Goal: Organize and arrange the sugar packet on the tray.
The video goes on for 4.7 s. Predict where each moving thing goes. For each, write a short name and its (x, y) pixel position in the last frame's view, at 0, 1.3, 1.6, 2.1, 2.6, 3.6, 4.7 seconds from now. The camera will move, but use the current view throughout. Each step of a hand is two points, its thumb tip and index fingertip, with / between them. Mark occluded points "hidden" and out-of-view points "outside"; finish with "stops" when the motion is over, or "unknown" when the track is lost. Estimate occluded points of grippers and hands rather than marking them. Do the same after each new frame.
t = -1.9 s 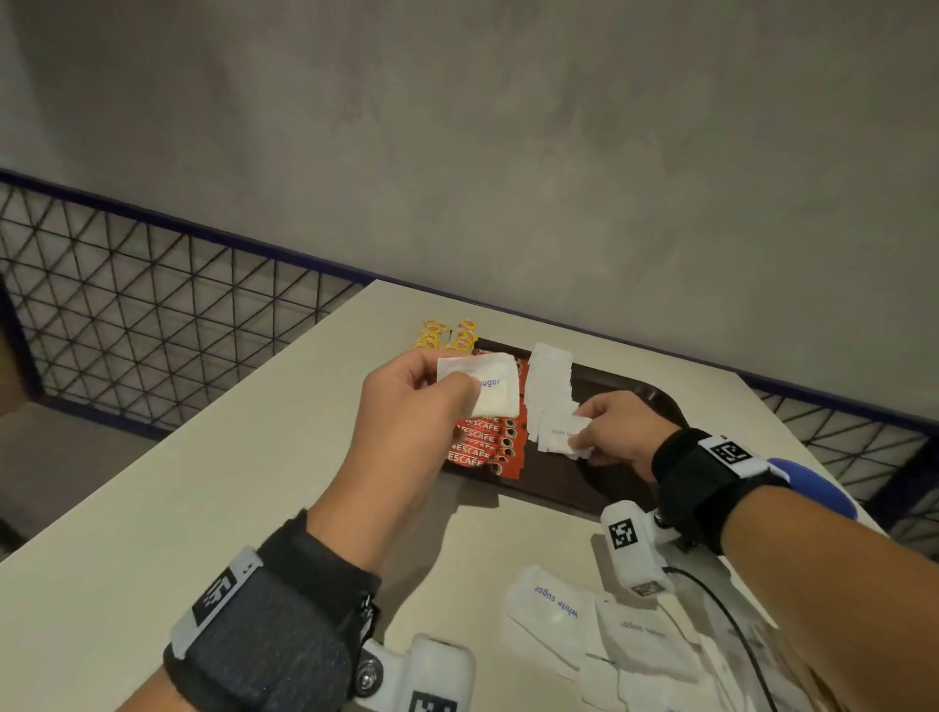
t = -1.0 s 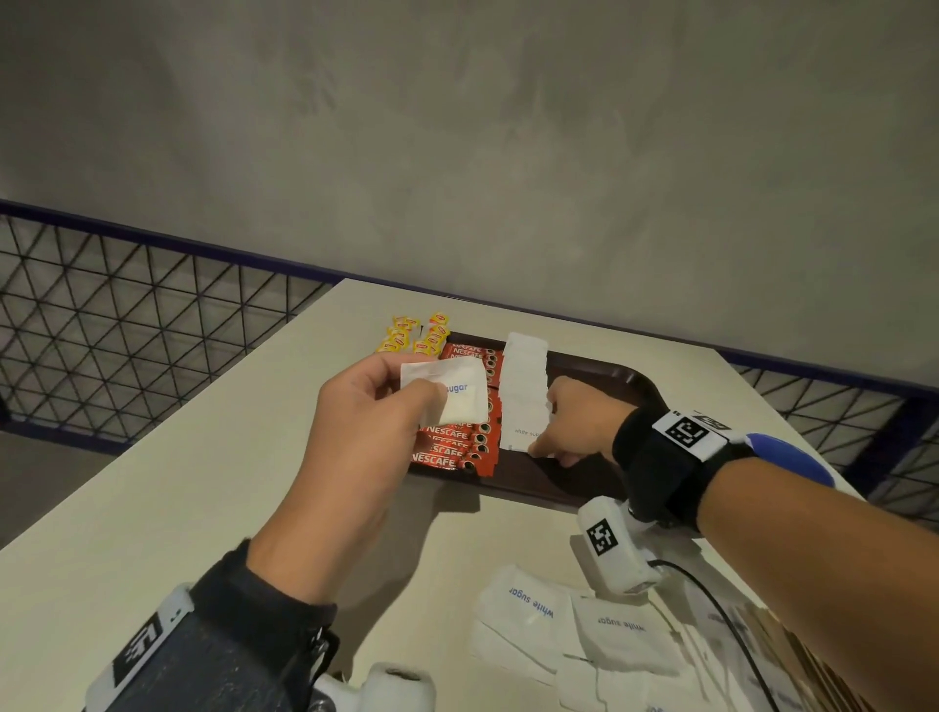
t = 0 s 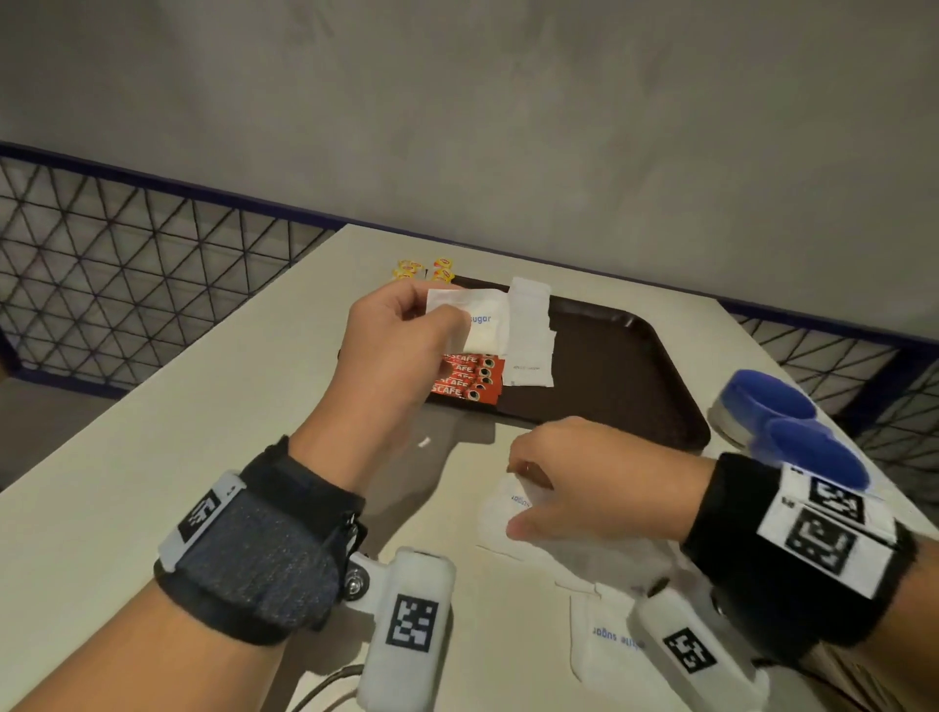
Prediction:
small stack of white sugar packets: (472, 319) (580, 381) (545, 384) (575, 386) (575, 405) (595, 407) (569, 388)
left hand: (461, 316)/(466, 296) (553, 370)/(563, 385) (536, 359)/(530, 389) (558, 409)/(573, 393) (538, 431)/(545, 422) (574, 385)/(590, 406) (552, 357)/(549, 317)
right hand: (501, 530)/(540, 499) (609, 369)/(609, 350) (640, 362)/(662, 341) (578, 403)/(567, 385) (610, 408)/(588, 367) (604, 388)/(605, 387) (577, 377)/(582, 323)

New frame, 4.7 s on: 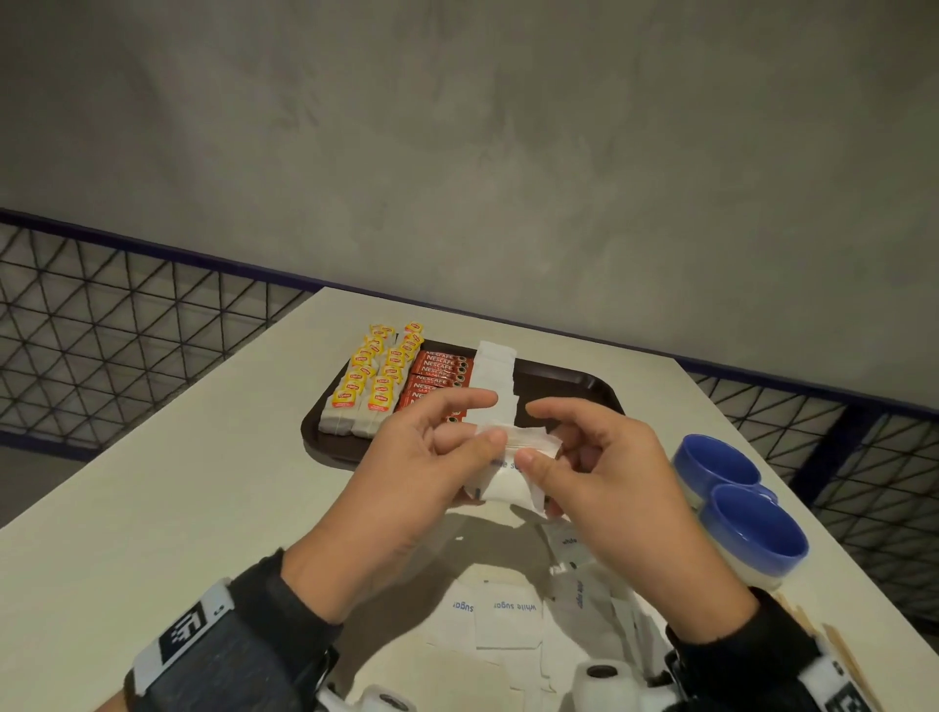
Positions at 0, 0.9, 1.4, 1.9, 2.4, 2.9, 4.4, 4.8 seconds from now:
small stack of white sugar packets: (514, 464) (488, 443) (552, 325) (536, 368) (529, 368) (528, 367) (538, 372) (538, 372)
pair of white sugar packets: hidden hidden hidden hidden hidden hidden (513, 602) (530, 487)
left hand: (497, 435)/(496, 396) (471, 419)/(473, 396) (436, 399)/(438, 380) (425, 410)/(431, 397) (427, 410)/(434, 399) (438, 410)/(439, 401) (497, 612)/(473, 594) (471, 500)/(463, 495)
right hand: (521, 453)/(526, 401) (489, 435)/(495, 438) (563, 332)/(562, 329) (541, 373)/(543, 364) (521, 382)/(539, 366) (523, 373)/(547, 348) (549, 560)/(557, 559) (572, 462)/(542, 466)

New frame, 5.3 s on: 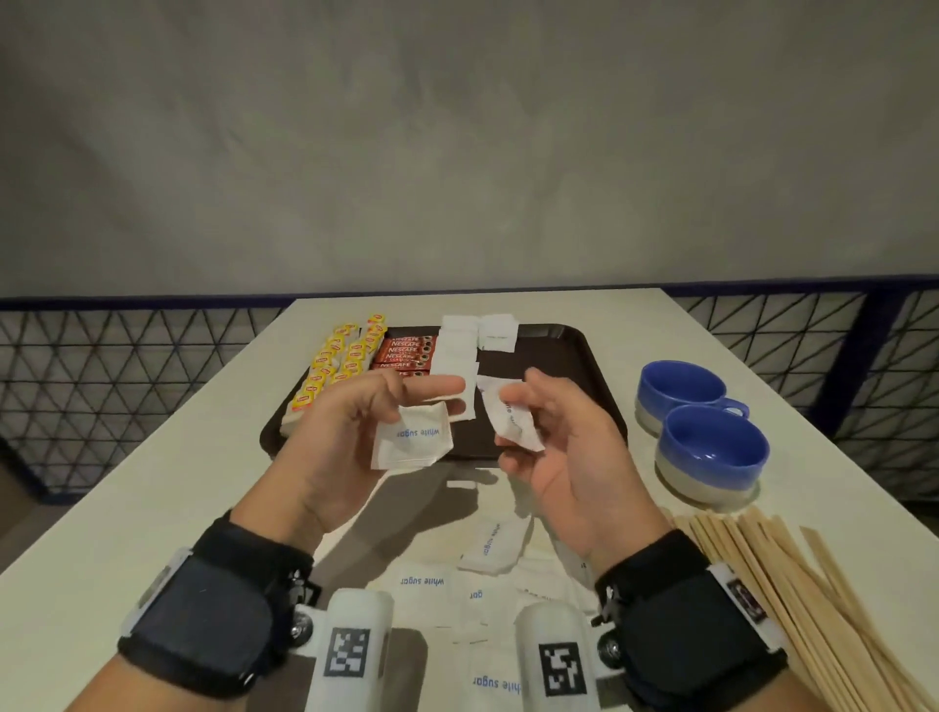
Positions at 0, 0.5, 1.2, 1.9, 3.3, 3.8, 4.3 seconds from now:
pair of white sugar packets: (458, 427) (485, 411) (483, 415) (474, 399) (469, 407) (471, 409) (480, 406)
left hand: (398, 418)/(386, 415) (457, 424)/(462, 388) (470, 408)/(477, 398) (473, 424)/(469, 397) (469, 421)/(463, 392) (471, 422)/(463, 393) (472, 416)/(476, 399)
right hand: (513, 390)/(500, 401) (515, 398)/(495, 390) (492, 410)/(505, 372) (501, 402)/(502, 381) (506, 389)/(506, 380) (504, 398)/(504, 397) (514, 382)/(509, 381)

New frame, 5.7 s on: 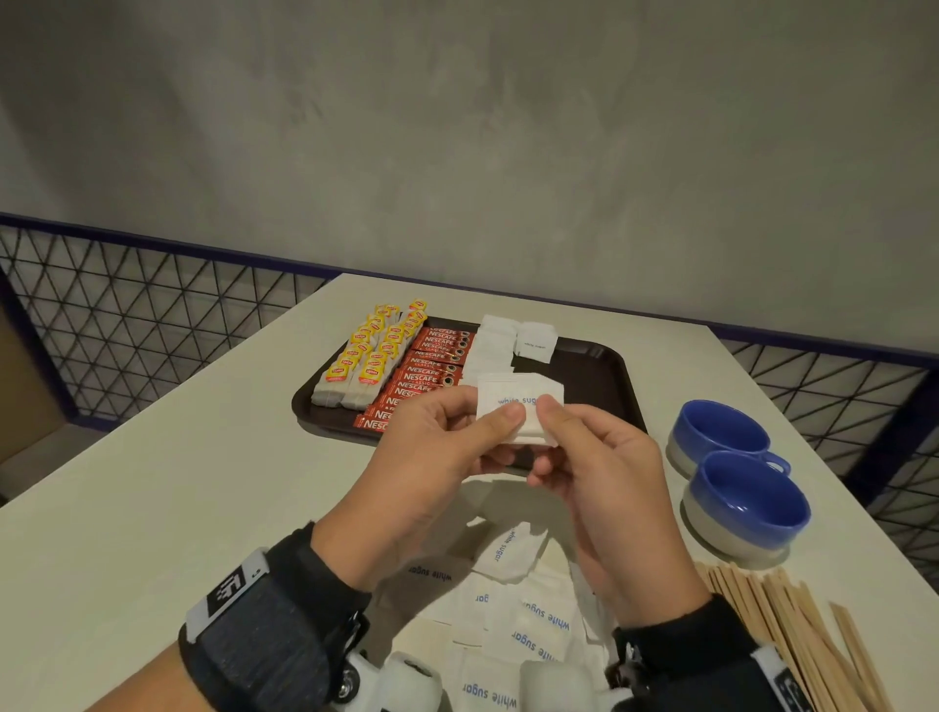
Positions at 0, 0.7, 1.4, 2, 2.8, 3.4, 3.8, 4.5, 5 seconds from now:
pair of white sugar packets: (519, 408) (500, 404) (504, 404) (514, 406) (539, 353) (534, 355) stops
left hand: (515, 411)/(522, 398) (503, 395)/(512, 384) (504, 403)/(508, 383) (506, 396)/(510, 391) (441, 362)/(453, 382) (448, 374)/(456, 390) (443, 370)/(450, 385) (438, 368)/(444, 379) (446, 365)/(453, 372)
right hand: (541, 400)/(518, 415) (518, 414)/(504, 414) (525, 415)/(506, 409) (537, 399)/(524, 390) (558, 355)/(560, 360) (532, 369)/(550, 360) (544, 344)/(561, 347) (526, 383)/(520, 377) (498, 583)/(483, 549)

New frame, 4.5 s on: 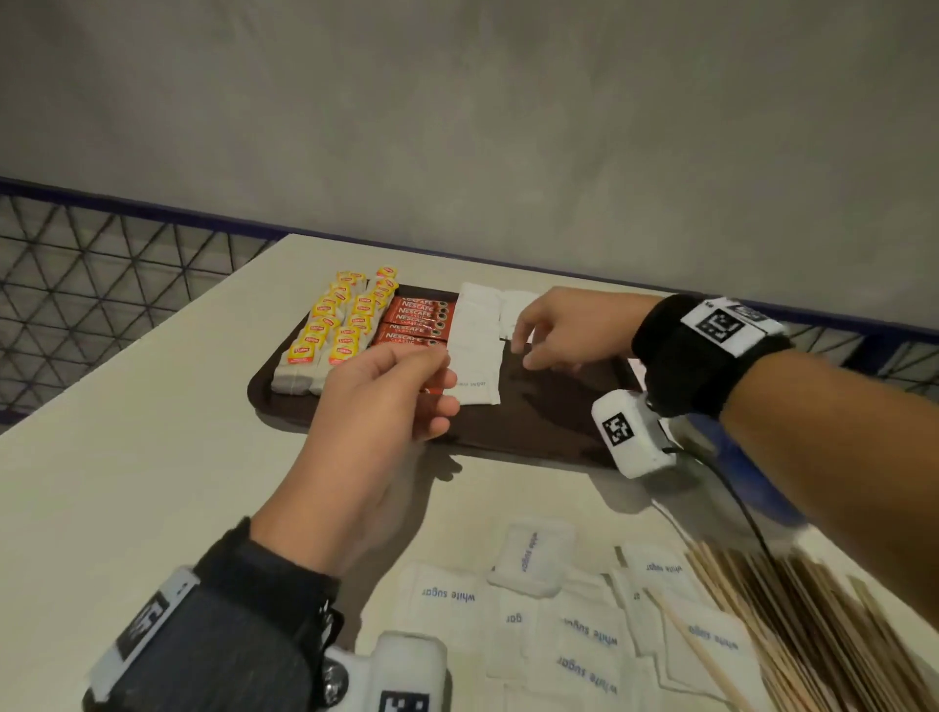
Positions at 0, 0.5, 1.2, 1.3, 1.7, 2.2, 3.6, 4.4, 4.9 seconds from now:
small bunch of white sugar packets: (531, 555) (536, 564) (558, 609) (557, 583) (544, 412) (539, 408) (537, 404) (531, 402) (534, 384)
left hand: (441, 349)/(449, 363) (458, 347)/(465, 355) (480, 362)/(484, 373) (481, 365)/(485, 372) (458, 327)/(458, 364) (520, 377)/(509, 377) (534, 374)/(547, 387) (514, 382)/(514, 366) (523, 402)/(509, 363)
right hand: (528, 362)/(519, 355) (531, 603)/(507, 562) (550, 666)/(538, 602) (548, 616)/(537, 583) (534, 435)/(550, 440) (494, 424)/(517, 430) (546, 401)/(541, 397) (579, 378)/(554, 383) (572, 393)/(560, 379)

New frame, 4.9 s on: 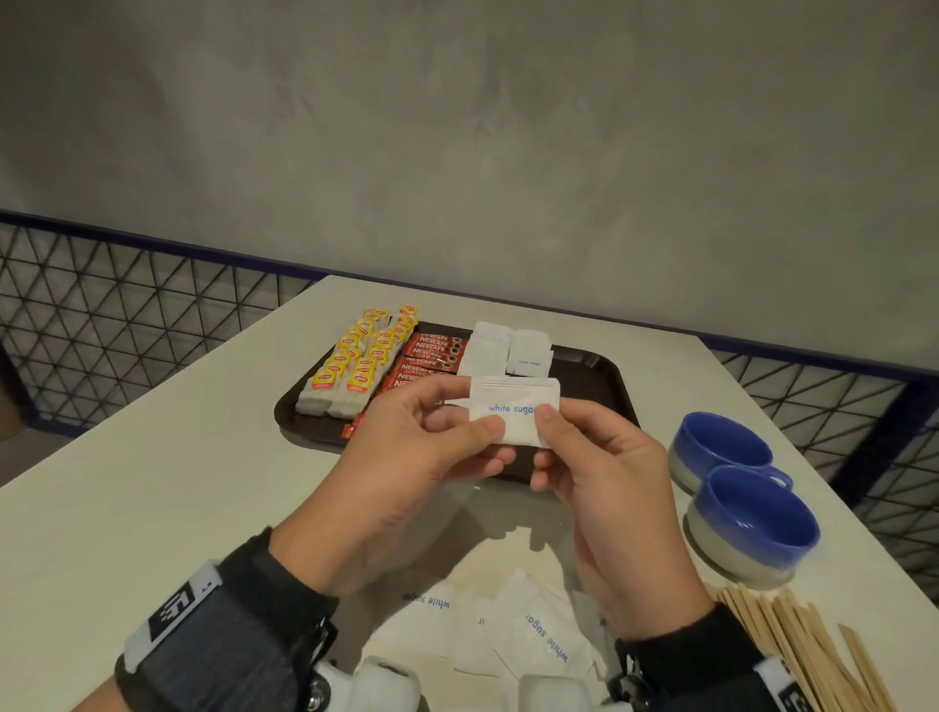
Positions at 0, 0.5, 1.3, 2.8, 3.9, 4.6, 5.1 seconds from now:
small bunch of white sugar packets: (514, 410) (513, 405) (517, 404) (544, 366) (527, 371) (518, 385) (518, 385)
white sugar packet: (536, 627) (536, 627) (536, 627) hidden hidden (527, 623) (528, 449)
left hand: (497, 423)/(492, 390) (506, 425)/(512, 406) (509, 428)/(514, 402) (479, 398)/(477, 393) (480, 409)/(482, 410) (459, 397)/(462, 395) (441, 361)/(463, 396)
right hand: (542, 417)/(529, 404) (533, 413)/(514, 407) (537, 409)/(520, 407) (553, 365)/(555, 368) (522, 370)/(546, 346) (524, 678)/(527, 588) (507, 452)/(480, 421)

